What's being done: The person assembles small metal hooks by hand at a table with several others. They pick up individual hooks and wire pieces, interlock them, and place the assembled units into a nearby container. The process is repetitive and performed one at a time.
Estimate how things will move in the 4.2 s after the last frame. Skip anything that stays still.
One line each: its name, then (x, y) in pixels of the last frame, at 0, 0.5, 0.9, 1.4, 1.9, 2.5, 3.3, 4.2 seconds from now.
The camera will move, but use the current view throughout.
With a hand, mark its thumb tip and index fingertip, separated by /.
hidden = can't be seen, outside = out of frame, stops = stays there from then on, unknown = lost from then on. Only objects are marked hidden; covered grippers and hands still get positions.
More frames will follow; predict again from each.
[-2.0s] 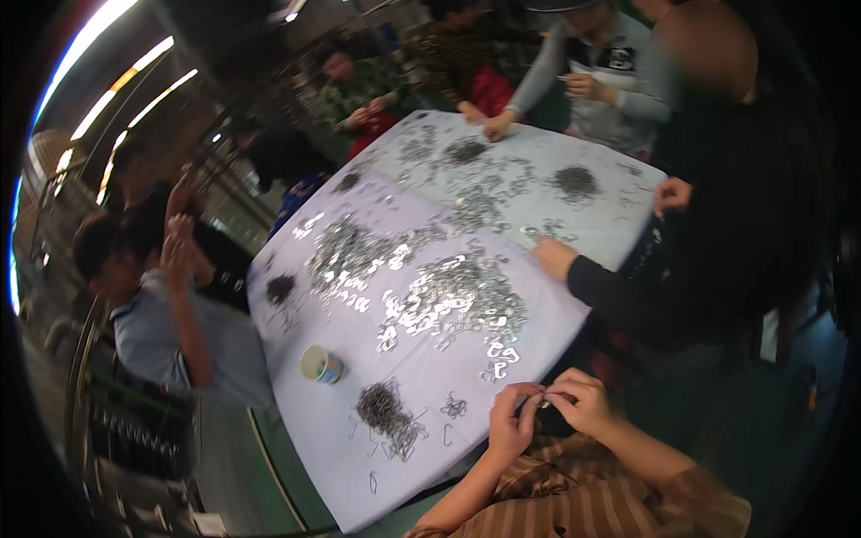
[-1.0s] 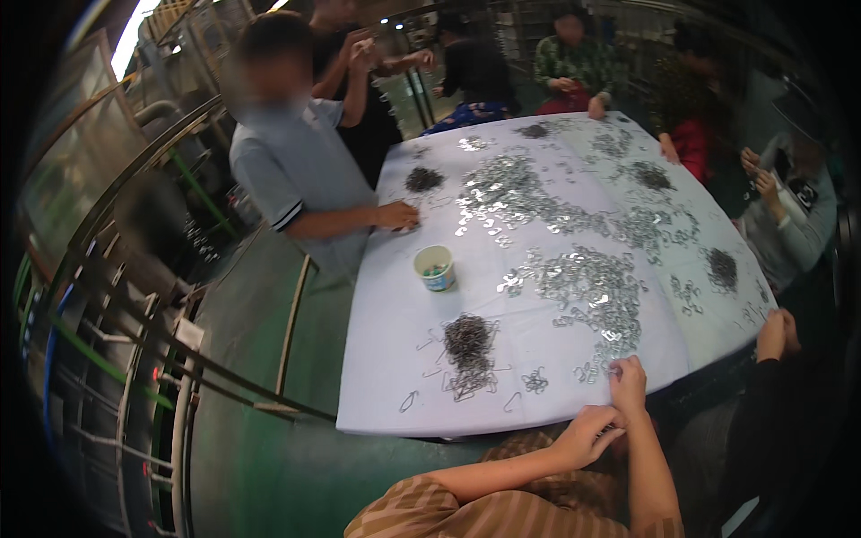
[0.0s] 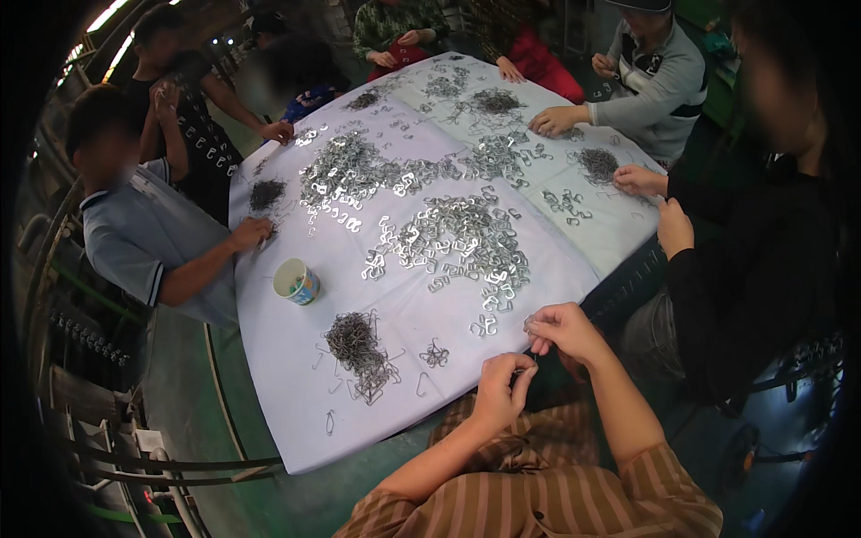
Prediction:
flat silver hook: (529, 327) (526, 347) hidden hidden hidden hidden hidden hidden
flat silver hook: hidden hidden hidden hidden hidden hidden (511, 290) (520, 347)
left hand: (531, 370)/(530, 367) (528, 366)/(524, 363) (431, 353)/(432, 349) (397, 351)/(397, 349) (521, 364)/(518, 359) (516, 363)/(514, 357) (516, 368)/(518, 365) (521, 362)/(518, 357)
right hand: (529, 324)/(527, 332) (531, 351)/(529, 352) (537, 357)/(539, 354) (533, 358)/(534, 353) (526, 370)/(524, 361) (522, 371)/(520, 361) (507, 305)/(510, 305) (532, 351)/(533, 349)

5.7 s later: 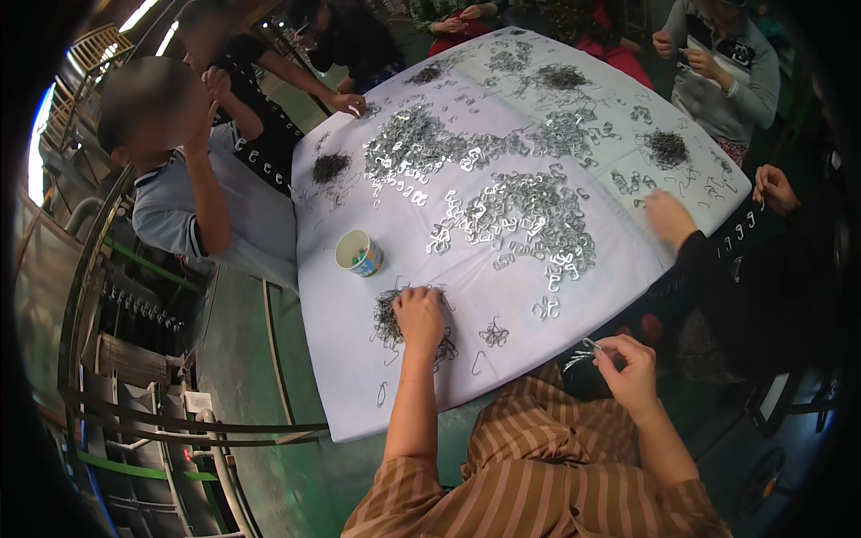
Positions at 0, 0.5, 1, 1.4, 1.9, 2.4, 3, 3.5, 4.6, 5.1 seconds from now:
chain of linked metal hooks: (583, 354) (586, 351) (579, 355) (580, 351) (585, 354) (588, 354) (574, 370) (575, 369) (566, 351) (589, 345)
flat silver hook: hidden hidden hidden hidden hidden hidden (550, 304) (557, 311) (572, 334) hidden
left hand: (436, 302)/(437, 292) (447, 307)/(448, 304) (474, 312)/(472, 314) (556, 341)/(553, 338) (582, 355)/(580, 349) (581, 352)/(584, 347) (577, 369)/(582, 366) (581, 368)/(584, 364) (572, 354)/(571, 349) (460, 311)/(459, 309)
right hand: (600, 352)/(600, 348) (599, 355)/(598, 349) (592, 358)/(592, 350) (588, 360)/(589, 351) (590, 361)/(590, 352) (593, 357)/(594, 349) (551, 314)/(552, 298) (558, 315)/(560, 308) (584, 339)/(583, 330) (606, 338)/(607, 329)

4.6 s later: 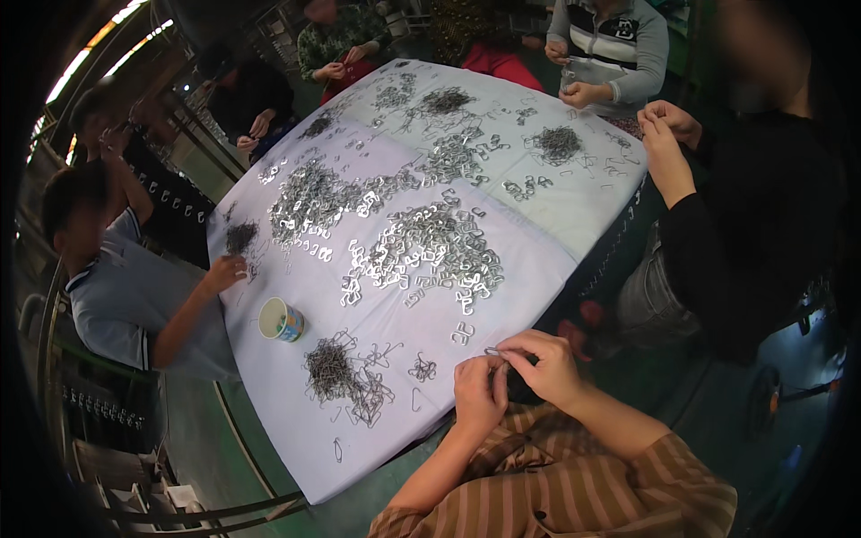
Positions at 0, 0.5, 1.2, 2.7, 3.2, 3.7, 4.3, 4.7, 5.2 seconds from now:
chain of linked metal hooks: (495, 367) (513, 357) (509, 360) (508, 379) (506, 376) (502, 378) (501, 370) (504, 362) (506, 360)
flat silver hook: hidden hidden hidden (483, 281) (503, 305) (502, 324) (497, 345) (504, 352) hidden
left hand: (502, 369)/(499, 364) (386, 354)/(385, 353) (401, 347)/(400, 348) (510, 377)/(509, 374) (511, 375)/(511, 370) (509, 373)/(508, 367) (509, 366)/(507, 361) (510, 369)/(506, 364) (393, 375)/(392, 372)
right hand: (506, 353)/(502, 346) (529, 346)/(527, 338) (523, 352)/(519, 337) (480, 297)/(481, 284) (500, 313)/(499, 306) (506, 317)/(499, 313) (504, 341)/(511, 344) (512, 355)/(508, 348) (522, 351)/(519, 348)

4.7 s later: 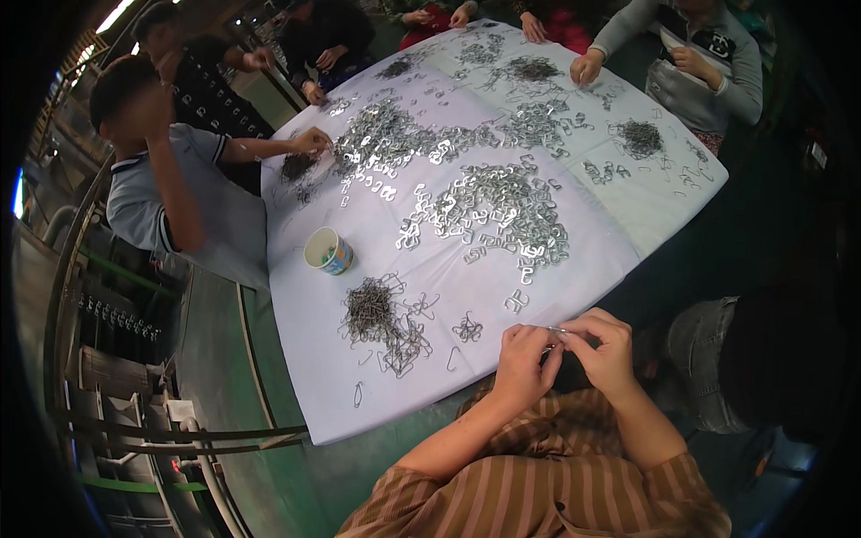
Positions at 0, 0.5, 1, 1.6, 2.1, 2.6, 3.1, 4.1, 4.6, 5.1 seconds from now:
chain of linked metal hooks: (554, 340) (557, 339) (555, 338) (551, 342) (550, 344) (567, 362) hidden hidden hidden (543, 341)
left hand: (556, 349)/(555, 342) (435, 330)/(434, 326) (429, 304)/(426, 306) (538, 339)/(536, 335) (543, 338)/(543, 333) (537, 340)/(537, 334) (560, 316)/(561, 306) (551, 318)/(547, 308) (543, 327)/(534, 315) (549, 343)/(550, 340)
right hand: (565, 335)/(563, 327) (575, 332)/(573, 330) (567, 334)/(568, 330) (559, 341)/(560, 332) (556, 345)/(555, 336) (534, 245)/(530, 242) (529, 235)/(533, 236) (567, 300)/(570, 302) (564, 310)/(566, 315) (566, 336)/(569, 330)

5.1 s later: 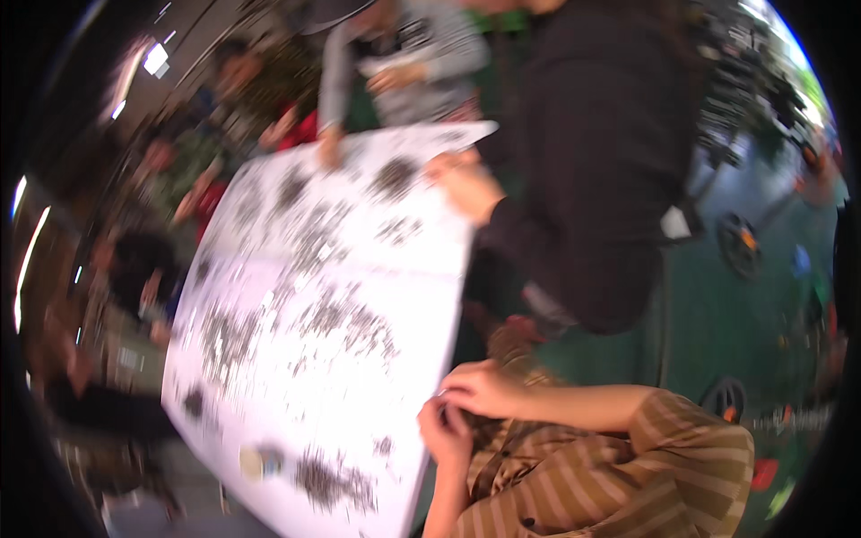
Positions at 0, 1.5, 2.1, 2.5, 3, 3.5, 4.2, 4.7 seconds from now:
flat silver hook: hidden hidden (399, 341) (399, 341) (399, 341) (407, 329) (416, 401) hidden
left hand: (450, 404)/(448, 402) (353, 436)/(351, 437) (443, 409)/(437, 407) (443, 407)/(439, 404) (446, 412)/(443, 407) (446, 411)/(443, 407) (451, 402)/(443, 398) (457, 401)/(451, 401)
right hand: (446, 396)/(447, 389) (466, 387)/(465, 383) (461, 402)/(454, 394) (460, 402)/(454, 395) (436, 352)/(430, 339) (418, 327)/(418, 324) (443, 384)/(439, 382) (449, 386)/(441, 384)

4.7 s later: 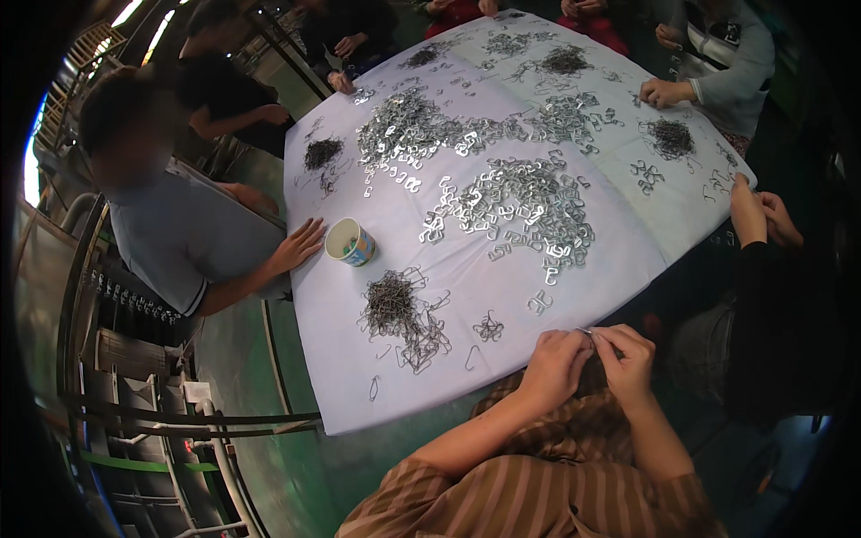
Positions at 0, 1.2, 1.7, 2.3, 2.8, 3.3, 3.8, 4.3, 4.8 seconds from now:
chain of linked metal hooks: (588, 336) (577, 344) (585, 340) (584, 342) (572, 326) (622, 298) hidden hidden hidden
left hand: (586, 353)/(585, 349) (438, 300)/(434, 301) (438, 298)/(433, 295) (577, 341)/(576, 335) (566, 315)/(566, 309) (594, 305)/(587, 287) (586, 312)/(584, 290) unknown
right hand: (600, 337)/(597, 329) (592, 348)/(592, 341) (592, 346)/(592, 339) (590, 352)/(591, 342) (581, 340)/(585, 336) (667, 339)/(671, 333) unknown

